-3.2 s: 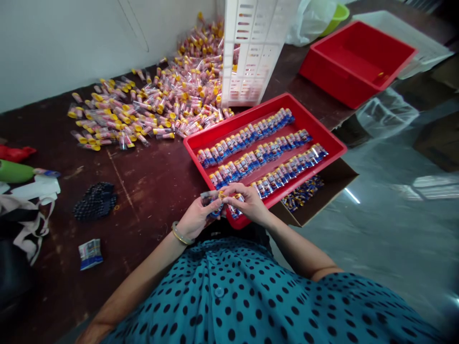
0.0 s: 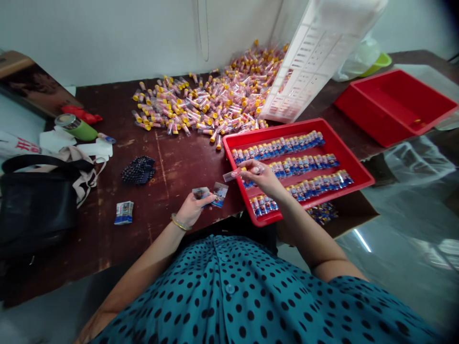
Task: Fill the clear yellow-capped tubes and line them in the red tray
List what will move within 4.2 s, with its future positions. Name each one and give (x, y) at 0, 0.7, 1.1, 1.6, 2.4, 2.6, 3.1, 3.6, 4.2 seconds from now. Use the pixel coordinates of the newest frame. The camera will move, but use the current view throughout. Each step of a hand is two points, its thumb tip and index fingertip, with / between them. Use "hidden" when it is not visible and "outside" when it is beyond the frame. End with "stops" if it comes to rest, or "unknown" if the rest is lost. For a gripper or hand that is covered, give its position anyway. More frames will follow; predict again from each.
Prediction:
stack of blue label sleeves: (202, 194) (204, 193) (201, 193) (207, 193) (237, 189) (242, 187) (246, 184) (247, 185) (247, 180)
clear yellow-capped tube: (233, 175) (222, 186) (233, 174) (228, 185) (247, 193) (253, 192) (297, 158) (324, 155) hidden
clear yellow-capped tube: (255, 171) (231, 186) (258, 164) (249, 169) (270, 192) (275, 190) (311, 156) (333, 156) (272, 177)
left hand: (217, 197)/(213, 197) (219, 194)/(218, 197) (218, 195)/(213, 195) (224, 197)/(221, 196) (251, 194)/(249, 191) (256, 191)/(253, 189) (258, 181)/(256, 182) (263, 187)/(258, 189) (264, 185)/(258, 182)
right hand: (240, 174)/(239, 169) (218, 190)/(219, 191) (242, 164)/(240, 162) (233, 171)/(233, 170) (253, 192)/(252, 191) (259, 190)/(257, 188) (303, 153)/(300, 149) (321, 151)/(320, 151) (267, 179)/(268, 182)

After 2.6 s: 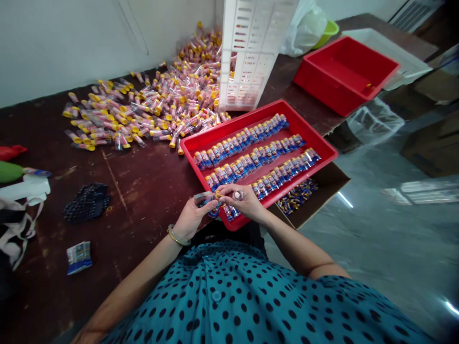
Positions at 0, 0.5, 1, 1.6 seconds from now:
clear yellow-capped tube: (216, 203) (260, 152) (287, 141) hidden
clear yellow-capped tube: (237, 195) (273, 146) (295, 140) (233, 182)
left hand: (219, 201)/(218, 197) (219, 189)/(220, 189) (225, 195)/(223, 196) (225, 193)/(222, 189)
right hand: (220, 200)/(220, 197) (264, 146)/(262, 141) (284, 138)/(283, 137) (227, 185)/(230, 188)

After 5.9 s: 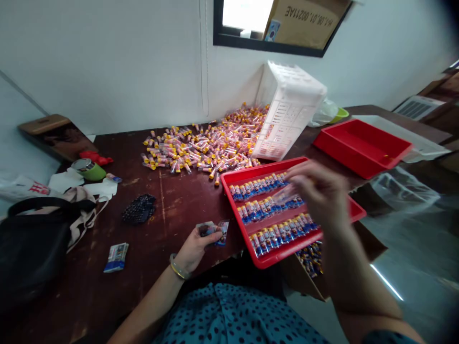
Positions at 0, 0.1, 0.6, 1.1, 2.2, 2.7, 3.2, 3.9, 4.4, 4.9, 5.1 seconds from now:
stack of blue label sleeves: (208, 230) (207, 230) (208, 232) (216, 227) (240, 225) (236, 225) (217, 225) (180, 228) (193, 224) (199, 227) (202, 226)
clear yellow-capped tube: (284, 194) (256, 225) (238, 222) (240, 218) (251, 229) (303, 196) (302, 184) hidden hidden hidden hidden
clear yellow-capped tube: hidden hidden hidden hidden hidden hidden hidden (221, 167) (208, 215) (230, 208) (226, 213)
left hand: (222, 234)/(217, 229) (222, 233)/(219, 229) (224, 239)/(218, 240) (231, 233)/(228, 235) (254, 228)/(254, 224) (249, 221)/(247, 220) (226, 221)/(226, 221) (191, 221)/(193, 223) (205, 222)/(204, 219) (215, 231)/(210, 232) (218, 232)/(213, 232)
right hand: (285, 184)/(281, 188) (248, 208)/(249, 211) (238, 216)/(239, 220) (248, 217)/(244, 211) (255, 227)/(253, 224) (303, 190)/(303, 183) (297, 180)/(298, 176) (220, 165)/(219, 163) (204, 220)/(207, 221) (237, 202)/(233, 199) (234, 205)/(228, 199)

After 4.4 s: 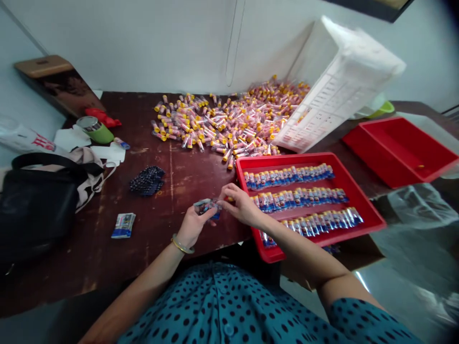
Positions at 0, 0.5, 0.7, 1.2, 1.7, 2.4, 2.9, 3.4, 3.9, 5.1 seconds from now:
stack of blue label sleeves: (204, 207) (211, 212) (215, 212) (230, 216) (244, 215) (230, 213) (225, 209) (186, 215) (180, 219) (202, 216)
clear yellow-capped tube: (223, 202) (248, 199) (244, 203) (244, 215) (256, 222) (334, 188) hidden hidden hidden hidden
clear yellow-capped tube: hidden hidden hidden hidden hidden hidden hidden hidden (210, 156) (235, 199)
left hand: (219, 209)/(216, 204) (229, 220)/(222, 218) (232, 221)/(225, 219) (244, 219)/(244, 218) (260, 219)/(258, 217) (242, 211)/(239, 206) (236, 205)/(235, 208) (199, 211)/(198, 217) (189, 214)/(192, 216) (220, 222)/(214, 223)
right hand: (218, 206)/(221, 208) (258, 194)/(252, 188) (255, 197)/(248, 188) (250, 207)/(248, 205) (257, 222)/(259, 216) (338, 183)/(340, 179) (232, 155)/(232, 156) (221, 156)/(218, 152) (209, 159)/(211, 155) (242, 194)/(239, 188)

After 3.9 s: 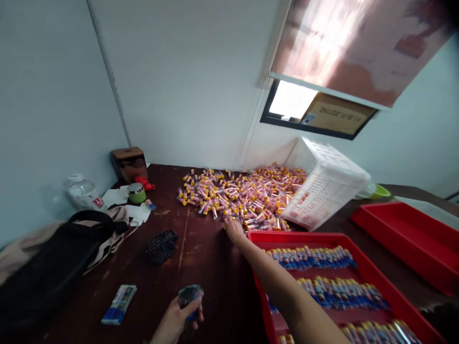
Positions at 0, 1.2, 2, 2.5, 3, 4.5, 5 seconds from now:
stack of blue label sleeves: (190, 301) (216, 301) (229, 303) (228, 310) (232, 314) (246, 310) (260, 318)
clear yellow-capped tube: (225, 225) (253, 283) (255, 315) (259, 302) (253, 313) (257, 330) (315, 301)
clear yellow-capped tube: hidden (277, 302) (270, 338) (281, 318) (276, 341) outside (330, 332)
left hand: (201, 296)/(203, 300) (236, 314)/(227, 315) (247, 315)/(239, 312) (248, 337)/(237, 326) (253, 338)/(241, 331) (263, 321)/(261, 316) (275, 318)/(273, 316)
right hand: (224, 228)/(226, 224) (260, 278)/(255, 268) (252, 304)/(251, 308) (265, 284)/(264, 277) (260, 301)/(260, 298) (263, 327)/(261, 312) (316, 289)/(309, 289)

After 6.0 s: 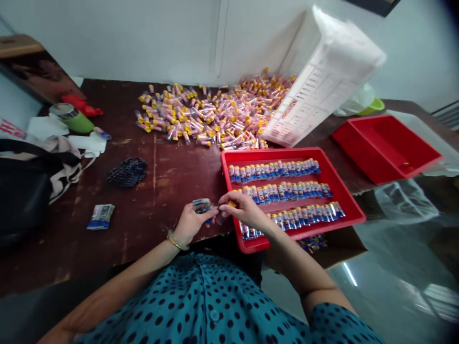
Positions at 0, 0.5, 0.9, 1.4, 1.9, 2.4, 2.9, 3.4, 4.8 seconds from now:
stack of blue label sleeves: (202, 206) (185, 213) (186, 211) (189, 213) (187, 214) (185, 213) (188, 214) (200, 215) (217, 208)
clear yellow-capped tube: (225, 210) (210, 201) (221, 202) (211, 209) (218, 206) (213, 202) (216, 206) (214, 218) (335, 183)
left hand: (220, 210)/(215, 209) (203, 218)/(199, 221) (204, 220)/(194, 218) (205, 218)/(202, 219) (205, 224)/(198, 223) (202, 221)/(198, 220) (206, 225)/(201, 223) (213, 218)/(216, 217) (230, 206)/(229, 205)
right hand: (221, 206)/(220, 208) (216, 205)/(212, 196) (231, 196)/(228, 192) (210, 208)/(207, 212) (232, 194)/(227, 192) (218, 203)/(217, 207) (228, 194)/(228, 191) (222, 213)/(221, 209) (336, 169)/(330, 172)

